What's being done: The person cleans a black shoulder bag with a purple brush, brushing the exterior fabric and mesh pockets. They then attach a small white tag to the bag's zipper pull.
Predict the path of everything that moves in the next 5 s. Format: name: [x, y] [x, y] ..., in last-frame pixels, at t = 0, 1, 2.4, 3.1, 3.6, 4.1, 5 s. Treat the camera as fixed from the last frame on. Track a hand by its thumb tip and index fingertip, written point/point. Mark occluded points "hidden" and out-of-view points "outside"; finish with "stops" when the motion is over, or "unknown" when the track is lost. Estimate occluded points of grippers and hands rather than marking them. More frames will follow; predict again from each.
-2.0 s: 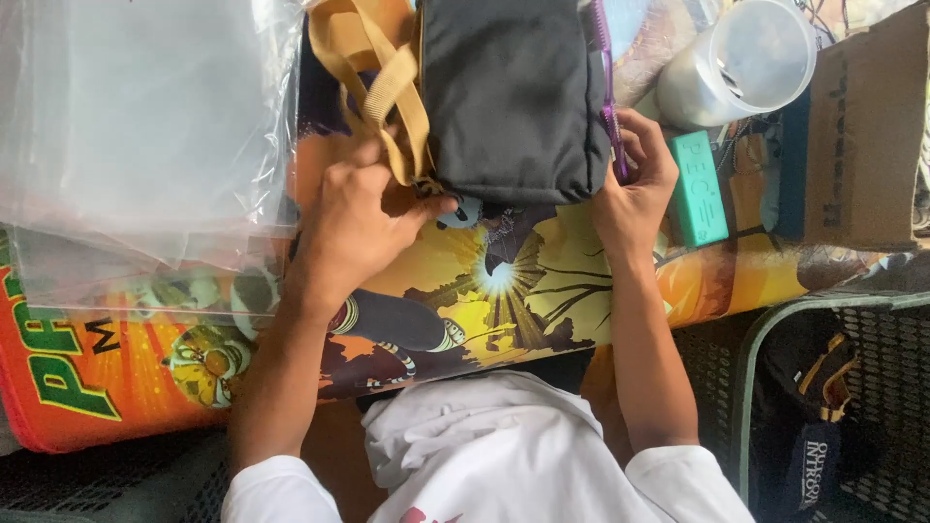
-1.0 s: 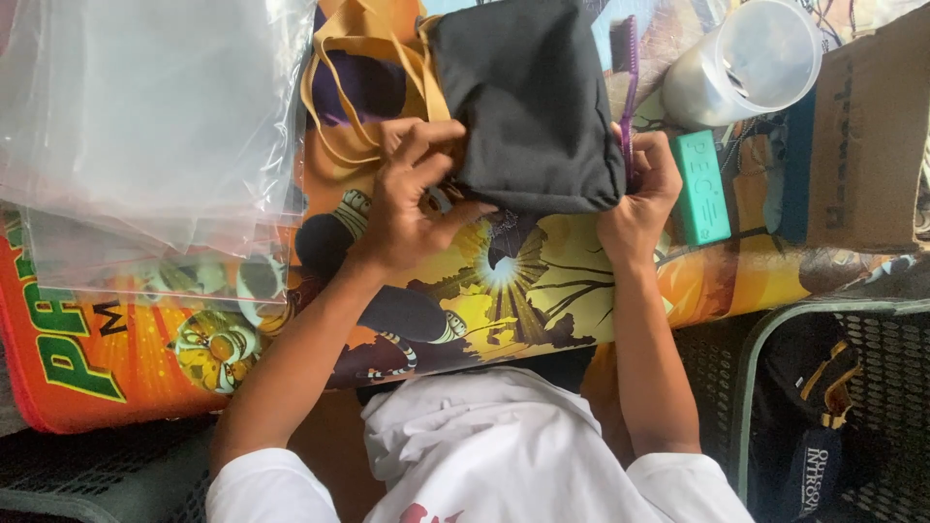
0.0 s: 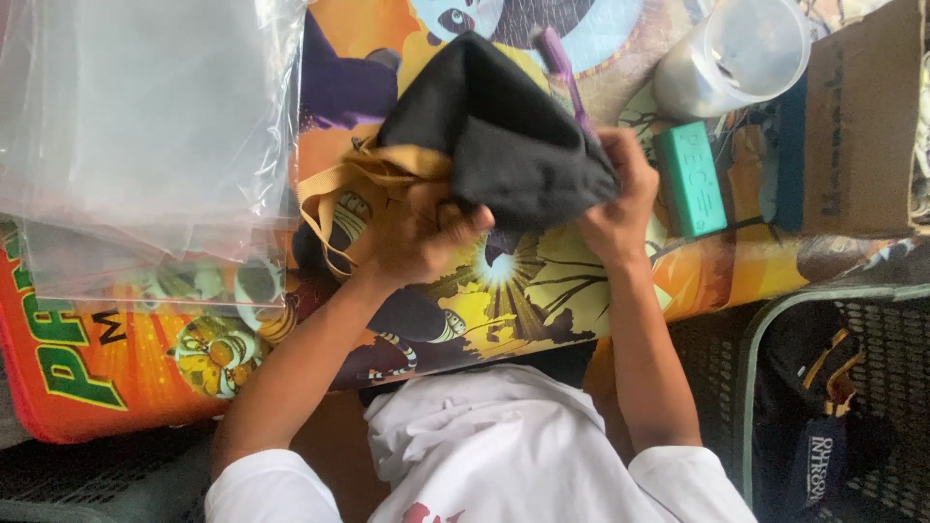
black shoulder bag with tan strap: [497, 134] [485, 122] [485, 136] [485, 136] [489, 139] [484, 201] [411, 218]
purple toothbrush: [577, 102] [601, 204] [602, 218] [627, 222] [594, 234] [686, 192] [554, 277]
left hand: [478, 215]/[467, 238] [487, 217]/[492, 181] [493, 230]/[497, 195] [482, 234]/[485, 200] [463, 255]/[465, 225] [452, 235]/[464, 223] [399, 275]/[407, 267]
right hand: [561, 161]/[579, 145] [614, 238]/[601, 212] [614, 239]/[594, 235] [640, 251]/[616, 229] [611, 255]/[589, 252] [602, 237]/[625, 250] [581, 291]/[559, 315]

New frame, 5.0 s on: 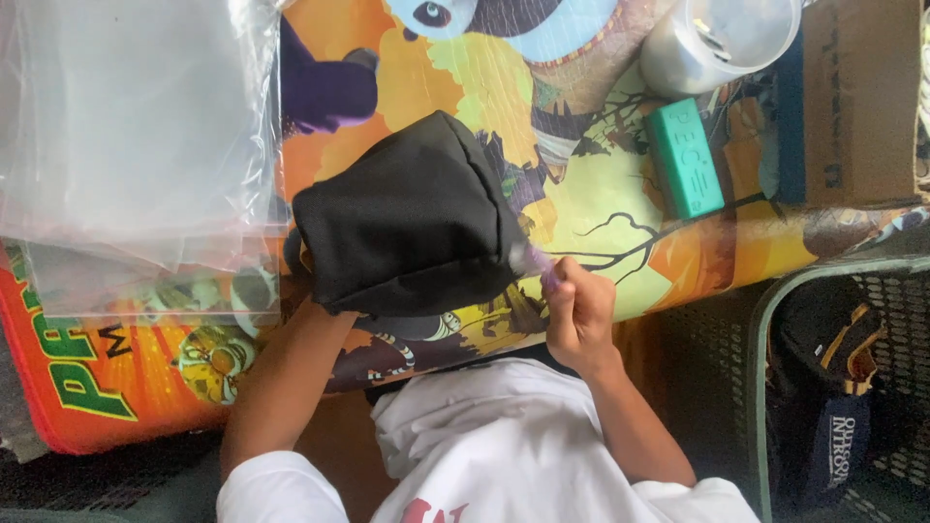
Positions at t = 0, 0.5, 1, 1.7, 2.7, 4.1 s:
black shoulder bag with tan strap: [407, 218] [367, 266] [350, 263] [538, 153] [459, 151] [449, 154]
purple toothbrush: [543, 270] [485, 249] [513, 225] [723, 185] [609, 214] [669, 186]
left hand: [398, 275]/[407, 267] [385, 299]/[395, 292] [377, 286]/[387, 282] [371, 133]/[407, 116] [476, 253]/[474, 215] [471, 197]/[456, 191]
right hand: [571, 283]/[552, 309] [506, 266]/[515, 297] [529, 248]/[535, 272] [613, 198]/[636, 220] [634, 244]/[619, 221] [536, 224]/[578, 238]

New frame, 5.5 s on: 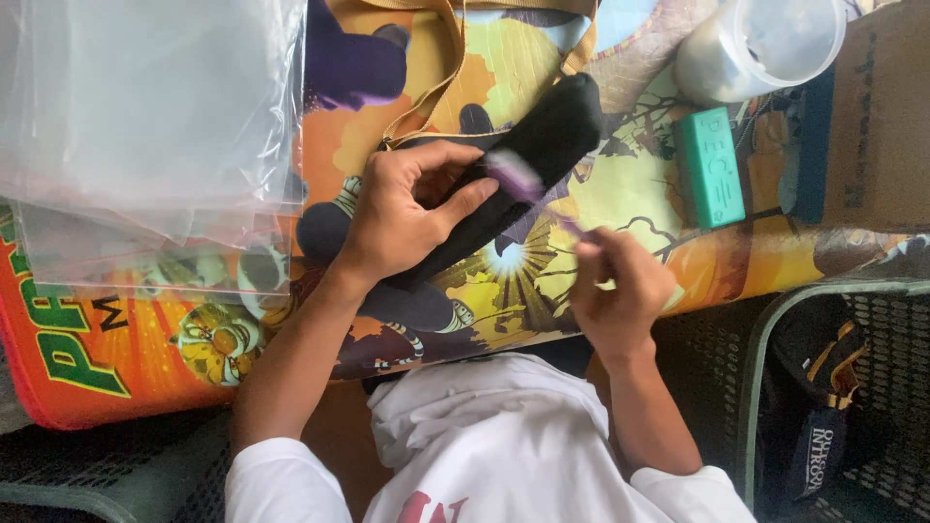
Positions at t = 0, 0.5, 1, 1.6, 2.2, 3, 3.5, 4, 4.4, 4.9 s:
black shoulder bag with tan strap: [497, 171] [530, 105] [529, 120] [549, 127] [533, 125] [533, 100] [527, 100] [529, 115] [542, 133] [535, 143]
purple toothbrush: [561, 221] [562, 216] [604, 181] [556, 205] [709, 112] [588, 187] [535, 194] [581, 168] [621, 162] [600, 156]
left hand: [487, 184]/[489, 168] [481, 179]/[481, 173] [482, 179]/[480, 174] [483, 200]/[500, 174] [467, 175]/[489, 148] [442, 141]/[465, 130] [440, 134]/[478, 115] [444, 155]/[475, 150] [464, 178]/[487, 176] [459, 181]/[478, 178]
right hand: [586, 236]/[581, 245] [589, 229]/[584, 237] [620, 199]/[614, 210] [574, 215]/[578, 219] [712, 163]/[687, 167] [605, 225]/[585, 242] [564, 229]/[541, 197] [614, 215]/[599, 178] [639, 213]/[626, 178] [620, 197]/[606, 166]

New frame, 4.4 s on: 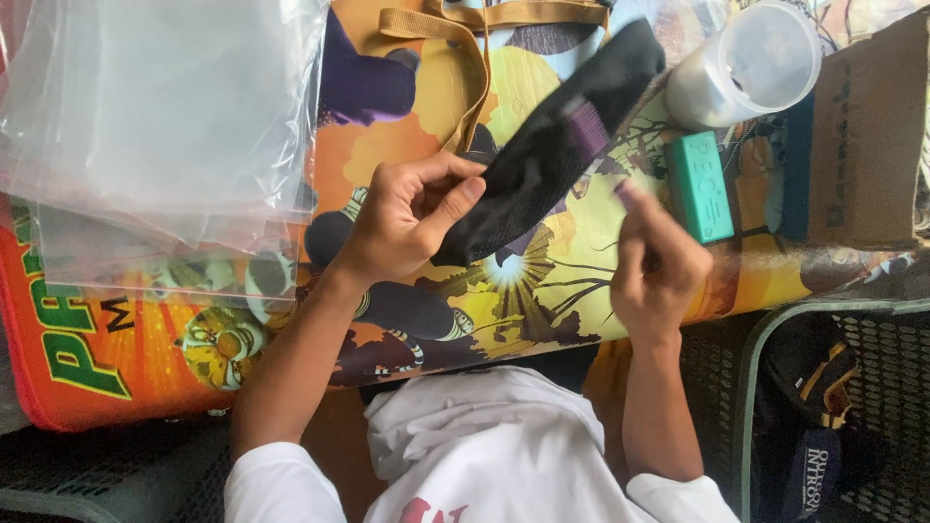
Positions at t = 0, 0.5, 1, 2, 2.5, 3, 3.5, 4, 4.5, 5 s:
black shoulder bag with tan strap: [543, 148] [537, 157] [582, 169] [550, 97] [576, 93] [586, 108] [531, 95] [536, 97] [523, 106] [572, 84]
purple toothbrush: [616, 177] [596, 172] [691, 193] [660, 142] [655, 147] [649, 164] [643, 127] [645, 137] [609, 185] [535, 223]
left hand: [469, 188]/[491, 187] [465, 191]/[482, 188] [535, 300]/[546, 233] [484, 189]/[472, 180] [520, 208]/[508, 173] [493, 187]/[491, 175] [499, 202]/[476, 177] [499, 175]/[488, 166] [486, 167]/[485, 160] [453, 150]/[467, 150]
right hand: [633, 225]/[620, 192] [615, 210]/[602, 181] [581, 218]/[593, 210] [547, 184]/[585, 192] [533, 189]/[578, 195] [519, 184]/[559, 196] [515, 177]/[559, 182] [545, 193]/[576, 201] [631, 215]/[607, 230] [568, 242]/[548, 258]

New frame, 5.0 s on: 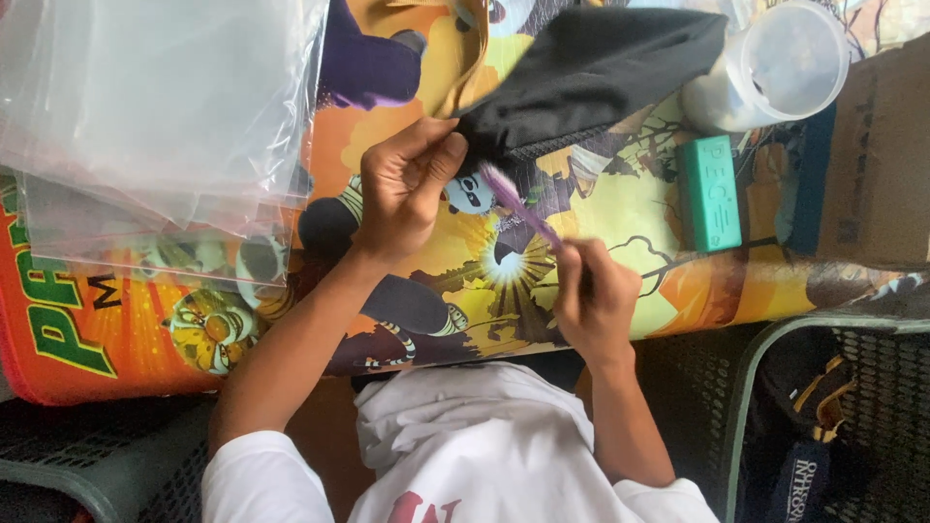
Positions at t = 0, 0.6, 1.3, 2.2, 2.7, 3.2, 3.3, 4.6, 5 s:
black shoulder bag with tan strap: [584, 81] [553, 87] [551, 104] [543, 127] [529, 138] [528, 128] [539, 141] [535, 144] [538, 150]
purple toothbrush: [538, 224] [625, 160] [588, 162] [599, 189] [632, 194] [633, 219] [594, 230] [625, 205] [655, 224]
left hand: [456, 145]/[471, 145] [428, 134]/[447, 138] [423, 129]/[443, 148] [467, 201]/[434, 184] [496, 206]/[439, 195] [483, 196]/[427, 185] [490, 201]/[438, 192] [495, 196]/[457, 201] [411, 152]/[411, 165]
right hand: [571, 245]/[549, 260] [642, 188]/[608, 200] [616, 184]/[587, 202] [622, 217]/[592, 228] [650, 226]/[623, 240] [658, 246]/[630, 266] [626, 254]/[606, 276] [646, 232]/[620, 254] [672, 240]/[637, 254]

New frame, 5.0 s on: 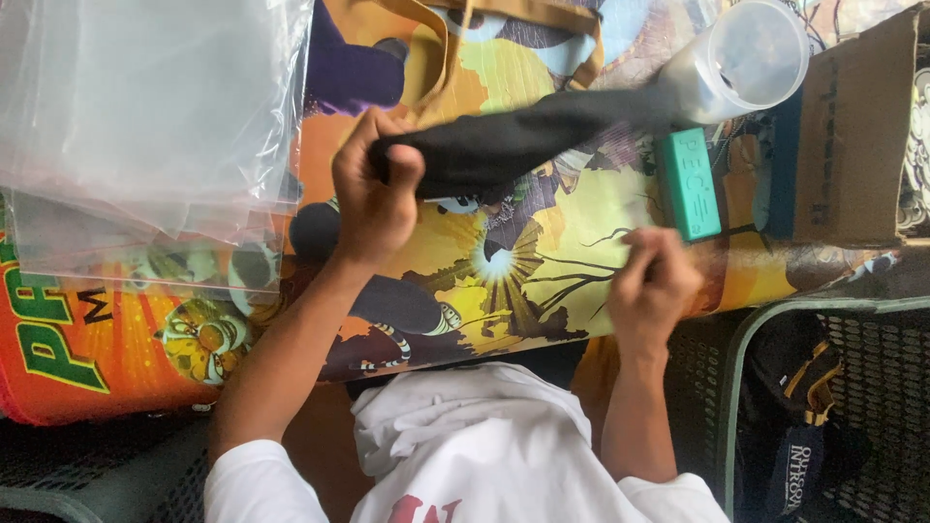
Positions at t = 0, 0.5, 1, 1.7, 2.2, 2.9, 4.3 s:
black shoulder bag with tan strap: [520, 142] [513, 147] [495, 157] [501, 148] [522, 147] [516, 144] [515, 155]
purple toothbrush: [636, 212] [620, 161] [650, 103] [570, 228] [502, 263] [503, 269] [527, 176]
left hand: [397, 148]/[398, 162] [442, 135]/[416, 134] [430, 127]/[405, 88] [471, 171]/[425, 77] [437, 135]/[439, 100] [439, 169]/[435, 100] [412, 164]/[440, 139]
right hand: [654, 226]/[621, 242] [639, 188]/[634, 180] [671, 152]/[671, 120] [605, 258]/[591, 243] [541, 289]/[526, 272] [539, 301]/[524, 281] [564, 209]/[551, 191]

